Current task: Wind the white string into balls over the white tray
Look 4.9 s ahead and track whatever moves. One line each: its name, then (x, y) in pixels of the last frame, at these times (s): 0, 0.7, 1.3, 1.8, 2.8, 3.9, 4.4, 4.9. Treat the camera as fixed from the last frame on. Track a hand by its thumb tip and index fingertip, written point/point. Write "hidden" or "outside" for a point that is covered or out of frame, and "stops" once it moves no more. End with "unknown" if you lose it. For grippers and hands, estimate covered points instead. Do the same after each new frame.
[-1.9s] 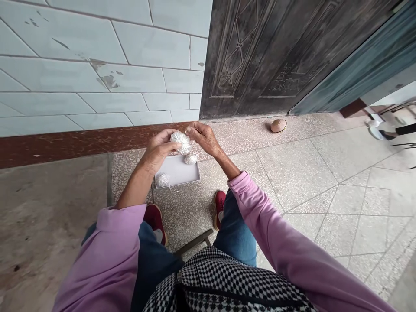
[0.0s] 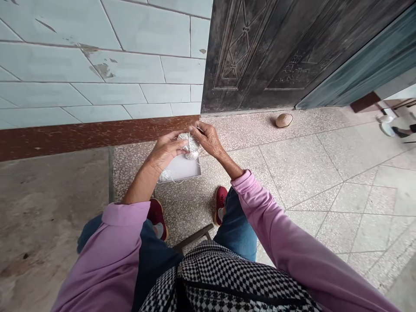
large white string ball: (190, 144) (180, 132) (178, 135) (178, 131) (188, 138) (4, 110) (157, 125) (164, 127)
left hand: (190, 141)/(187, 133) (183, 134)/(177, 127) (186, 139)/(178, 130) (179, 134)/(170, 127) (186, 142)/(184, 131) outside/(5, 110) (158, 125)/(146, 121) (169, 133)/(156, 123)
right hand: (180, 125)/(195, 136) (186, 127)/(192, 133) (179, 128)/(188, 139) (177, 128)/(188, 141) (180, 123)/(197, 132) (247, 122)/(252, 125) (212, 127)/(209, 128) (162, 136)/(174, 147)

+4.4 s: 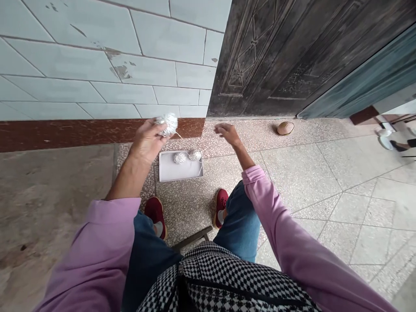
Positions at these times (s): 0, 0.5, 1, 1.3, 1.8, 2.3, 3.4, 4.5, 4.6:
large white string ball: (167, 125) (173, 127) (191, 142) (183, 132) (185, 145) (183, 133) (187, 137) hidden hidden
left hand: (168, 124)/(156, 120) (178, 133)/(166, 123) (191, 148)/(188, 136) (185, 138)/(181, 127) (190, 151)/(188, 138) (187, 139)/(182, 128) (188, 142)/(188, 132) unknown
right hand: (217, 130)/(214, 130) (171, 135)/(181, 147) (182, 124)/(198, 135) (176, 130)/(191, 141) (182, 127)/(194, 140) (177, 132)/(190, 144) (178, 129)/(194, 141) (258, 143)/(263, 145) (250, 143)/(251, 142)

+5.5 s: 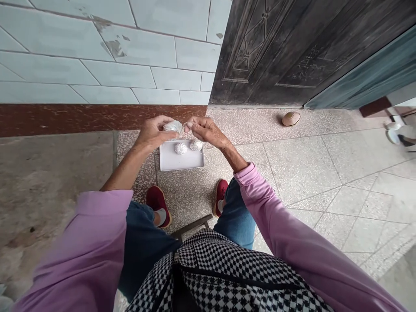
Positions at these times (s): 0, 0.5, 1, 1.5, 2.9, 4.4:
large white string ball: (172, 128) (183, 127) (181, 132) (184, 125) (176, 123) (179, 121)
left hand: (179, 135)/(174, 124) (184, 130)/(178, 121) (191, 137)/(181, 126) (185, 131)/(180, 120) (186, 130)/(171, 118) (178, 126)/(177, 116)
right hand: (177, 118)/(187, 133) (181, 125)/(191, 136) (177, 120)/(191, 134) (183, 119)/(193, 132) (173, 138)/(184, 147) (176, 124)/(187, 136)

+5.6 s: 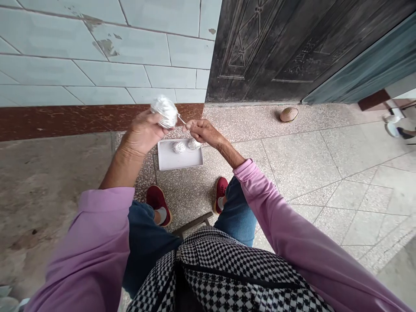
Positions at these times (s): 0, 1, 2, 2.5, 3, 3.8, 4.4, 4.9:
large white string ball: (164, 112) (134, 104) (185, 128) (172, 115) (186, 141) (178, 136) (55, 75) (54, 86)
left hand: (166, 119)/(166, 108) (140, 103)/(131, 105) (188, 125)/(183, 126) (178, 118)/(171, 110) (189, 143)/(186, 140) (183, 137)/(180, 134) (28, 62)/(74, 69) unknown
right hand: (177, 120)/(185, 130) (243, 125)/(243, 126) (178, 105)/(195, 120) (174, 121)/(186, 133) (175, 111)/(193, 124) (178, 117)/(193, 130) (194, 120)/(203, 130) (263, 127)/(261, 132)

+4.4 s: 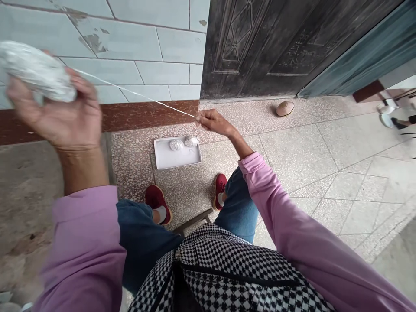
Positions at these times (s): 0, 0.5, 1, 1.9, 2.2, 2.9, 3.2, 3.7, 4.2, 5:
large white string ball: (38, 71) (38, 84) (39, 93) (162, 116) (184, 133) (159, 111) (182, 129) (176, 126) (146, 132) (168, 131)
small white string ball: (176, 145) (178, 148) (177, 158) stops
right hand: (188, 116)/(198, 126) (259, 122)/(257, 126) (253, 122)/(247, 124) (165, 118)/(179, 132) (175, 102)/(189, 121) (165, 139)/(178, 145) (176, 107)/(192, 121) (175, 107)/(189, 121) (192, 99)/(207, 114) (174, 121)/(177, 123)

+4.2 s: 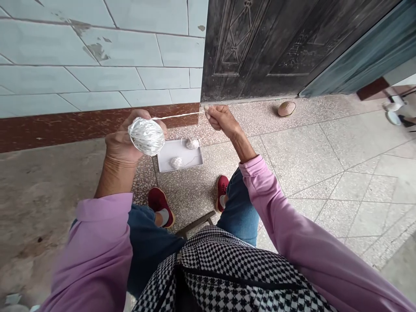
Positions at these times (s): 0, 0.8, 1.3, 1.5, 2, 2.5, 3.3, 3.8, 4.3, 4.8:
large white string ball: (147, 136) (169, 134) (174, 144) (176, 146) (77, 88) (76, 92) (157, 113) (178, 126) (180, 137) (185, 137)
left hand: (135, 137)/(146, 123) (160, 136)/(164, 120) (165, 148)/(173, 131) (167, 150)/(176, 134) (55, 81)/(69, 83) (75, 88)/(72, 92) (166, 117)/(154, 107) (180, 131)/(177, 118) (182, 142)/(180, 129) (187, 135)/(185, 126)
right hand: (192, 102)/(207, 116) (174, 124)/(178, 126) (174, 127)/(186, 137) (174, 132)/(186, 139) (207, 133)/(217, 137) (279, 125)/(292, 133) (160, 137)/(174, 141) (181, 125)/(189, 132) (170, 126)/(186, 131) (169, 118)/(192, 121)

